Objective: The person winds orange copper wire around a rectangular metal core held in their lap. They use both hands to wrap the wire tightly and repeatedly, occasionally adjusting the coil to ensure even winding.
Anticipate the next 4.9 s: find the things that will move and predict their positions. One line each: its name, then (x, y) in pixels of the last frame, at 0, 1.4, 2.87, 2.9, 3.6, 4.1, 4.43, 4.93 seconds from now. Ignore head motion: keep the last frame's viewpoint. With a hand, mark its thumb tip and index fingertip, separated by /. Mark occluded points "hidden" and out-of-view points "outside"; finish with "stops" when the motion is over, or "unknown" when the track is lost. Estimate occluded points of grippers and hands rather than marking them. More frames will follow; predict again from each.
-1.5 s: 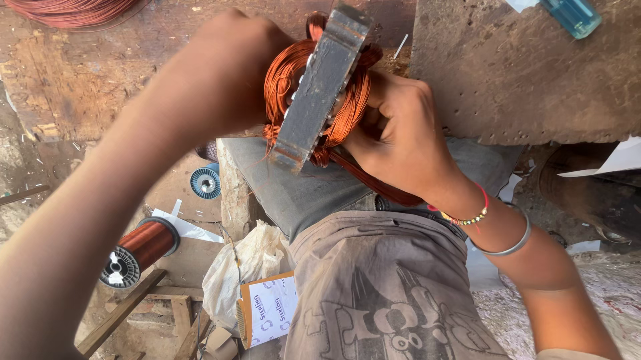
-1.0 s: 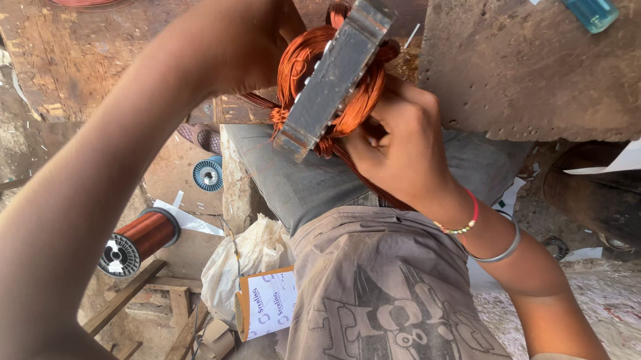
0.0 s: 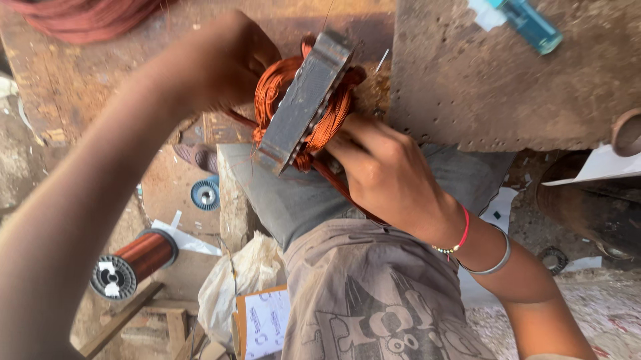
metal stator core with copper windings: (303, 102) (307, 111) (314, 103) (314, 104) (328, 110) (316, 104) (318, 85) (320, 77)
loose copper wire coil loop: (340, 188) (371, 188) (371, 188) (371, 188) (367, 198) (360, 197) (357, 197) (353, 204)
small white insulation paper piece: hidden (479, 112) (346, 145) (346, 145) hidden hidden hidden hidden
left hand: (271, 93)/(277, 79) (273, 231)/(259, 240) (197, 114)/(205, 120) (182, 68)/(183, 71) (267, 104)/(293, 83) (260, 97)/(279, 89) (314, 63)/(314, 39) (333, 62)/(334, 42)
right hand: (347, 148)/(323, 135) (449, 162)/(483, 106) (355, 138)/(353, 132) (348, 132)/(344, 127) (343, 134)/(337, 136) (334, 129)/(330, 126) (333, 136)/(338, 132) (321, 134)/(330, 135)

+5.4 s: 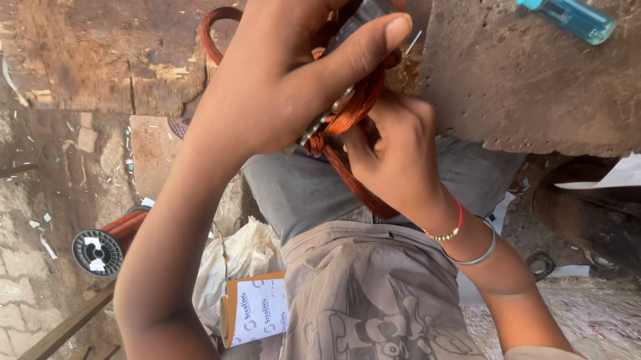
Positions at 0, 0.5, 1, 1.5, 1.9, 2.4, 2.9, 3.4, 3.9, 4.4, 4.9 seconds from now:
metal stator core with copper windings: (351, 45) (351, 63) (341, 117) (329, 104) (340, 110) (324, 111) (311, 108) (332, 118) (325, 117) (315, 89) (315, 116)
loose copper wire coil loop: (359, 188) (353, 188) (373, 177) (384, 187) (393, 200) (412, 181) (425, 182) (446, 177) (453, 164) (438, 155) (433, 184)
left hand: (388, 37)/(358, 29) (405, 53)/(356, 41) (377, 145)/(344, 87) (366, 102)/(329, 77) (390, 112)/(352, 82) (321, 115)/(297, 71) (286, 83)/(317, 19) (351, 109)/(389, 56) (300, 76)/(349, 53) (332, 60)/(344, 39) (384, 243)/(380, 212)
right hand: (347, 122)/(344, 111) (359, 142)/(348, 127) (417, 200)/(405, 154) (443, 191)/(402, 187) (452, 225)/(423, 228) (483, 224)/(453, 231) (516, 228)/(479, 226) (542, 213)/(520, 223) (568, 181)/(548, 197) (540, 203)/(510, 204) (447, 274)/(452, 255)

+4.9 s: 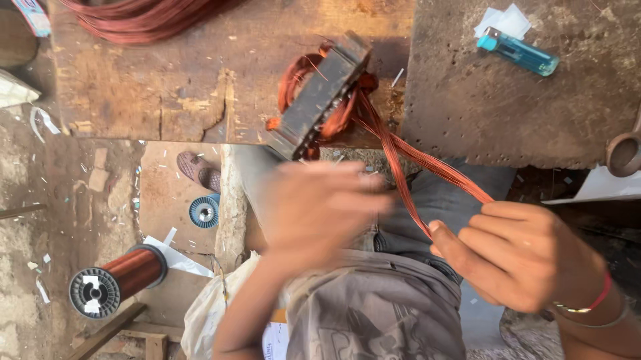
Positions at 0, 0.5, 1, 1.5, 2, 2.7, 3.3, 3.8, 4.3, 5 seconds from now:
metal stator core with copper windings: (319, 100) (319, 100) (319, 100) (332, 102) (336, 102) (331, 105) (318, 100) (324, 106) stops
loose copper wire coil loop: (421, 170) (424, 129) (379, 135) (486, 66) (448, 91) (410, 115) (401, 85) (405, 92) stops
left hand: (378, 196)/(372, 164) (374, 156)/(378, 153) (356, 157)/(356, 138) (310, 156)/(295, 124) (329, 103)/(319, 94) (308, 114)/(317, 117) (306, 114)/(315, 99) (288, 99)/(286, 96) (312, 102)/(315, 86) (309, 108)/(313, 87)
right hand: (439, 247)/(441, 226) (433, 114)/(439, 97) (385, 110)/(379, 93) (388, 87)/(379, 72) (400, 91)/(394, 72) (393, 173)/(377, 152) (390, 126)/(363, 108) (388, 110)/(374, 106) (379, 122)/(376, 120) (365, 114)/(366, 117)

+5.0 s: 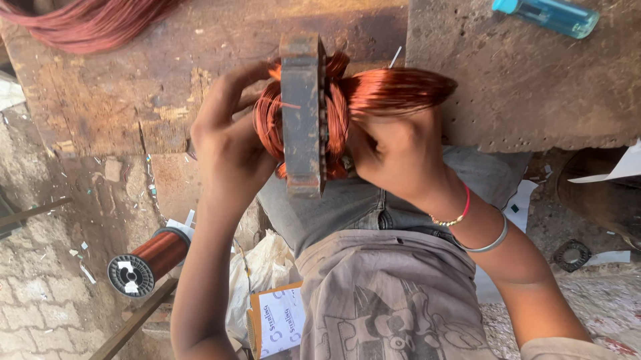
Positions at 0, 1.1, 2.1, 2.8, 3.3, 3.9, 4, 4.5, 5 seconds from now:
metal stator core with copper windings: (303, 115) (306, 114) (300, 114) (299, 109) (291, 110) (292, 104) (290, 113) (290, 109) (303, 117)
loose copper wire coil loop: (401, 90) (400, 77) (396, 83) (397, 78) (387, 82) (390, 98) (383, 108) (382, 103) (392, 95)
left hand: (289, 120)/(290, 97) (289, 130)/(292, 102) (280, 124)/(284, 98) (274, 127)/(287, 98) (285, 108)/(251, 93) (287, 90)/(257, 78) (282, 91)/(257, 77) (279, 100)/(260, 86) (260, 120)/(257, 95)
right hand: (356, 119)/(356, 124) (343, 120)/(345, 109) (342, 125)/(340, 118) (339, 125)/(345, 118) (338, 119)/(353, 127) (326, 129)/(334, 127) (326, 131)/(336, 133) (338, 129)/(331, 122) (352, 126)/(349, 131)

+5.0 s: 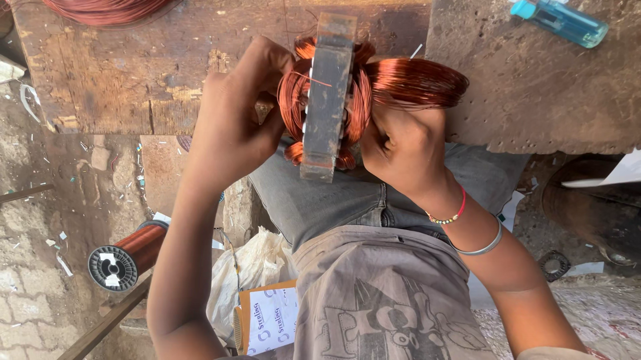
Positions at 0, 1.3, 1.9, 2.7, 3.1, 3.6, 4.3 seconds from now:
metal stator core with copper windings: (327, 98) (320, 94) (322, 92) (319, 95) (313, 90) (323, 88) (318, 102)
loose copper wire coil loop: (415, 83) (409, 75) (411, 70) (409, 71) (405, 73) (412, 73) (405, 82)
blue lighter: (560, 22) (560, 22) (560, 22) (560, 22) (560, 22) (560, 22) outside
left hand: (283, 99)/(285, 72) (309, 89)/(292, 81) (305, 94)/(288, 83) (300, 99)/(280, 79) (298, 93)/(284, 69) (302, 95)/(304, 68) (269, 115)/(235, 87)
right hand: (372, 112)/(369, 116) (374, 90)/(396, 128) (373, 107)/(375, 116) (364, 111)/(350, 104) (373, 99)/(371, 92) (382, 117)/(378, 106) (607, 28)/outside

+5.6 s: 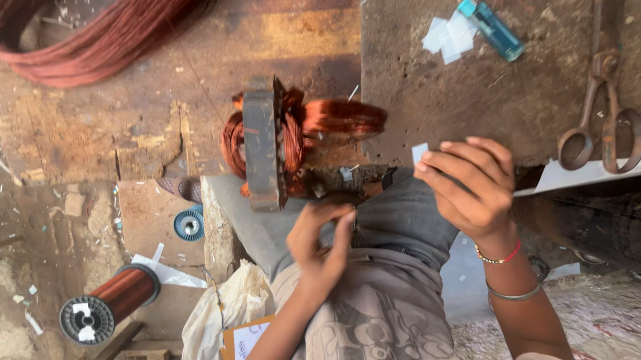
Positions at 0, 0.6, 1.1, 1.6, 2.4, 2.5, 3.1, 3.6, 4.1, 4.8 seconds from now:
metal stator core with copper windings: (263, 144) (263, 144) (263, 144) (261, 131) (266, 128) (264, 129) (272, 127) (270, 134) (266, 151) (272, 123)
loose copper wire coil loop: (344, 118) (344, 118) (344, 118) (341, 99) (348, 103) (343, 99) (350, 104) (349, 106) (347, 121) (336, 187)
small white insulation paper piece: (421, 155) (362, 226) (333, 220) (316, 184) (290, 129) (289, 131) hidden hidden hidden hidden
left hand: (348, 213)/(344, 209) (353, 236)/(355, 223) (307, 228)/(303, 226) (244, 134)/(235, 127) (250, 143)/(252, 132) (248, 143)/(252, 135) (253, 140)/(246, 137) (253, 142)/(246, 138) (291, 205)/(260, 182) (223, 97)/(230, 90)
right hand: (417, 174)/(422, 167) (370, 229)/(369, 224) (350, 210)/(342, 206) (330, 136)/(318, 139) (323, 136)/(326, 142) (322, 136)/(326, 142) (321, 134)/(310, 135) (324, 147)/(322, 148) (338, 140)/(332, 83) (325, 113)/(332, 108)

